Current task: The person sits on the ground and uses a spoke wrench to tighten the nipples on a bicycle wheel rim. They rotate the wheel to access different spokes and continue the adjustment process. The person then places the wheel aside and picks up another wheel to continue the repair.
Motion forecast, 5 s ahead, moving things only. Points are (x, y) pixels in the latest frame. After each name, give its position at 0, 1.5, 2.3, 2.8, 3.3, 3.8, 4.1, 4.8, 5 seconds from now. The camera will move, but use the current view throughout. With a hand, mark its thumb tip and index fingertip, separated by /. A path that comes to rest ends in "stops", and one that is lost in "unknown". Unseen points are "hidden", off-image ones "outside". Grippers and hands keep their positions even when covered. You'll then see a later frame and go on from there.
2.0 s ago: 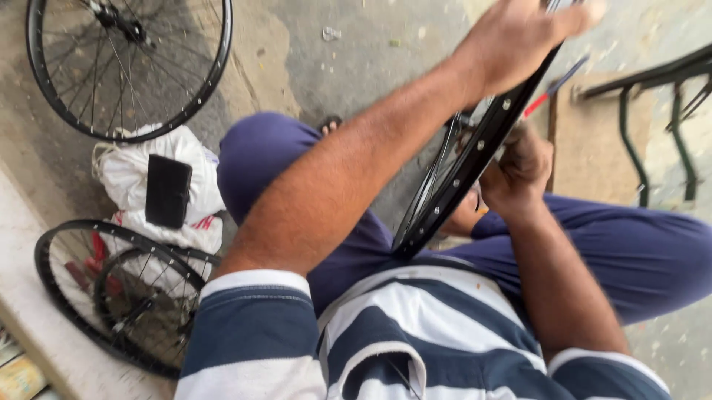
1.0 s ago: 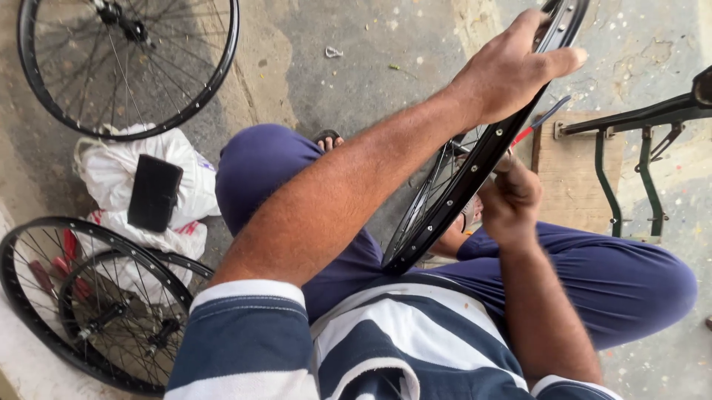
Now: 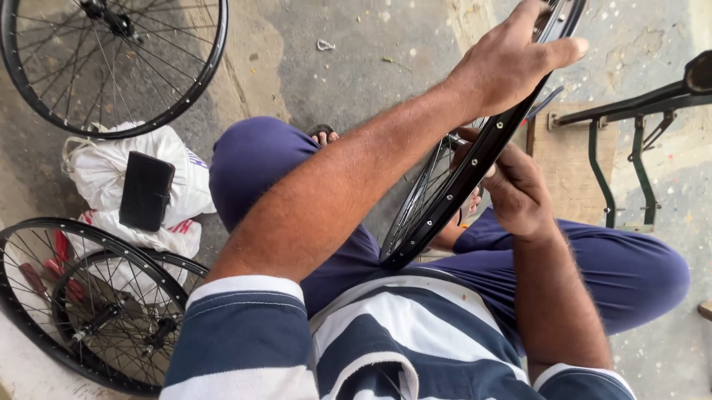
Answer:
left hand: (576, 50)/(552, 5) (578, 54)/(556, 11) (576, 50)/(550, 3) (575, 48)/(550, 11) (573, 46)/outside (578, 49)/outside (574, 48)/outside (572, 52)/(552, 6) (573, 31)/(548, 18)
right hand: (480, 168)/(467, 139) (480, 161)/(472, 145) (473, 164)/(477, 146) (439, 156)/(483, 152) (486, 162)/(470, 138) (443, 149)/(489, 158) (481, 161)/(476, 140) (479, 164)/(478, 147) (467, 179)/(459, 169)

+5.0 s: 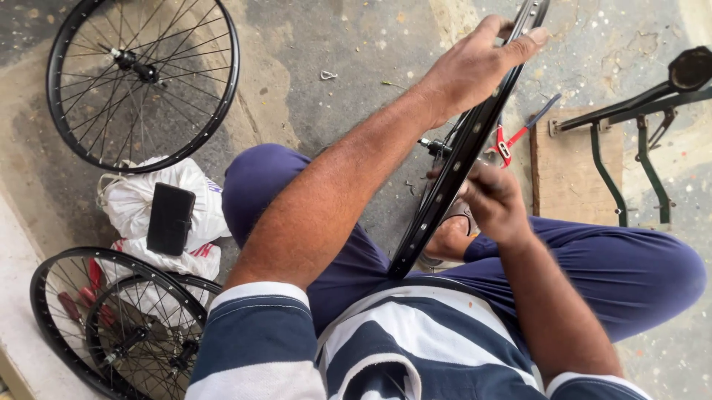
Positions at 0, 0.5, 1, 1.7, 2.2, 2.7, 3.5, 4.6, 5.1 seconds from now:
small metal spoke wrench: hidden hidden (478, 171) hidden hidden hidden hidden (495, 158) (493, 159)
left hand: (538, 44)/(519, 33) (539, 59)/(524, 52) (535, 71)/(510, 75) (544, 64)/(522, 71) (543, 65)/(520, 66) (542, 61)/(522, 68) (535, 62)/(519, 69) (545, 57)/(526, 65) (539, 60)/(522, 60)
right hand: (458, 188)/(449, 178) (477, 155)/(476, 136) (446, 145)/(476, 152) (470, 164)/(472, 141) (449, 150)/(451, 140) (465, 171)/(457, 143) (473, 157)/(473, 140) (457, 145)/(478, 131) (486, 150)/(477, 132)

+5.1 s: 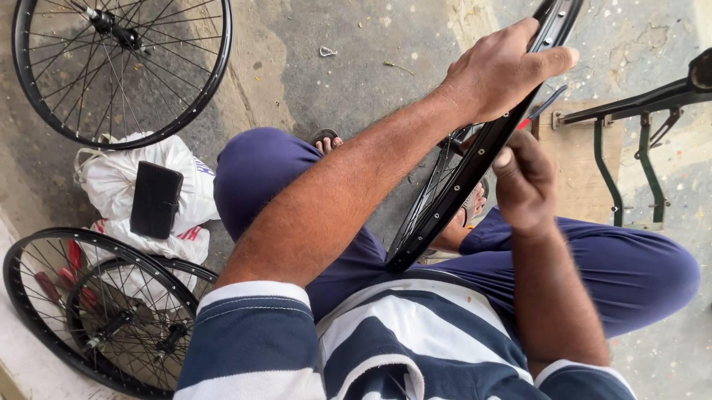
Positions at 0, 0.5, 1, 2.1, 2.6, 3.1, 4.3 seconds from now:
left hand: (556, 62)/(536, 59) (560, 59)/(541, 57) (563, 62)/(540, 30) (555, 64)/(535, 21) (558, 60)/(546, 6) (563, 59)/outside (556, 57)/(541, 12)
right hand: (494, 154)/(486, 134) (492, 152)/(476, 141) (453, 153)/(491, 142) (478, 158)/(471, 142) (479, 165)/(479, 144) (486, 178)/(466, 138) (480, 174)/(470, 141)

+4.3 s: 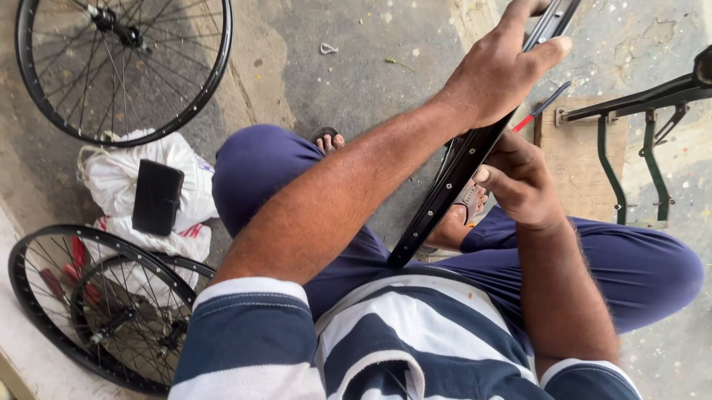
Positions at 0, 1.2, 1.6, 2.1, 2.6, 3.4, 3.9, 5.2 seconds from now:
small metal spoke wrench: hidden (498, 165) (494, 169) (489, 175) (484, 180) hidden hidden hidden
left hand: (558, 50)/(542, 3) (558, 59)/(539, 20) (560, 39)/(543, 58) (568, 75)/(538, 61) (547, 30)/(537, 67) (551, 36)/(545, 58) (541, 34)/(540, 63) (541, 37)/(539, 51)
right hand: (480, 172)/(470, 138) (468, 161)/(478, 143) (465, 191)/(460, 178) (483, 168)/(483, 155) (458, 153)/(482, 158) (482, 166)/(471, 146) (483, 167)/(470, 148) (467, 175)/(465, 142)

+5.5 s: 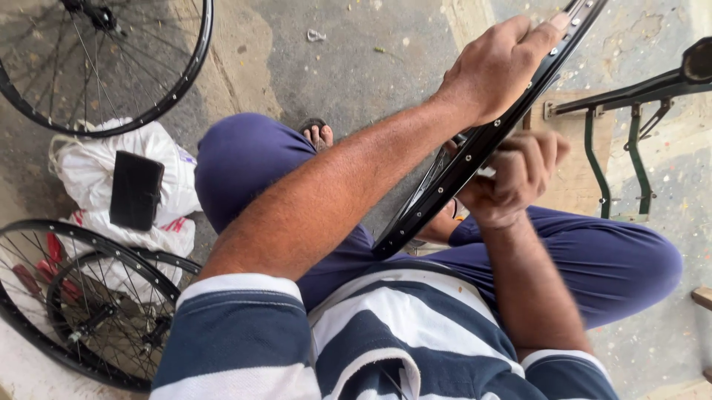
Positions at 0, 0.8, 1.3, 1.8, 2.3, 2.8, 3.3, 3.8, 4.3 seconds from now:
black spoked bicycle wheel: (481, 131) (484, 135) (495, 132) (500, 132) (502, 129) (512, 131) (511, 123) (497, 128) (496, 126)
small metal spoke wrench: (485, 172) (492, 162) (497, 158) (501, 154) (506, 150) (514, 147) (523, 143) (517, 147) (512, 152)
left hand: (547, 26)/(531, 63) (554, 24)/(525, 65) (572, 40)/(519, 88) (576, 57)/(529, 97) (577, 66)/(527, 101) (581, 56)/(533, 99) (593, 73)/(538, 100) (587, 85)/(531, 104) (585, 78)/(535, 100)
right hand: (449, 146)/(485, 150) (470, 161)/(491, 143) (485, 175)/(489, 161) (516, 133)/(499, 130) (483, 125)/(514, 129) (508, 132)/(491, 112) (499, 139)/(518, 131) (504, 147)/(495, 117) (495, 148)/(498, 125)

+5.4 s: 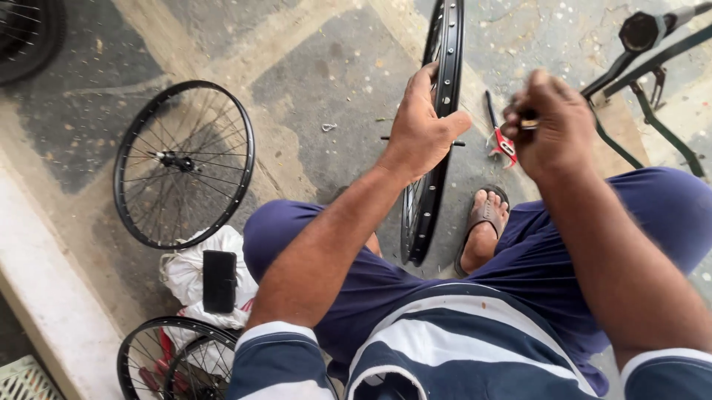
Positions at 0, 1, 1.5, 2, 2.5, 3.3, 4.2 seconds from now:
black spoked bicycle wheel: (432, 136) (431, 133) (416, 119) (429, 131) (431, 133) (423, 137) (425, 134)
left hand: (467, 112)/(443, 61) (390, 129)/(393, 142) (371, 117)/(371, 121) (388, 127)/(388, 138) stops
right hand: (537, 76)/(528, 95) (452, 113)/(445, 123) (453, 91)/(445, 108) (447, 121)/(439, 127) (450, 118)/(444, 128) (442, 122)/(441, 136) (444, 125)/(438, 127)

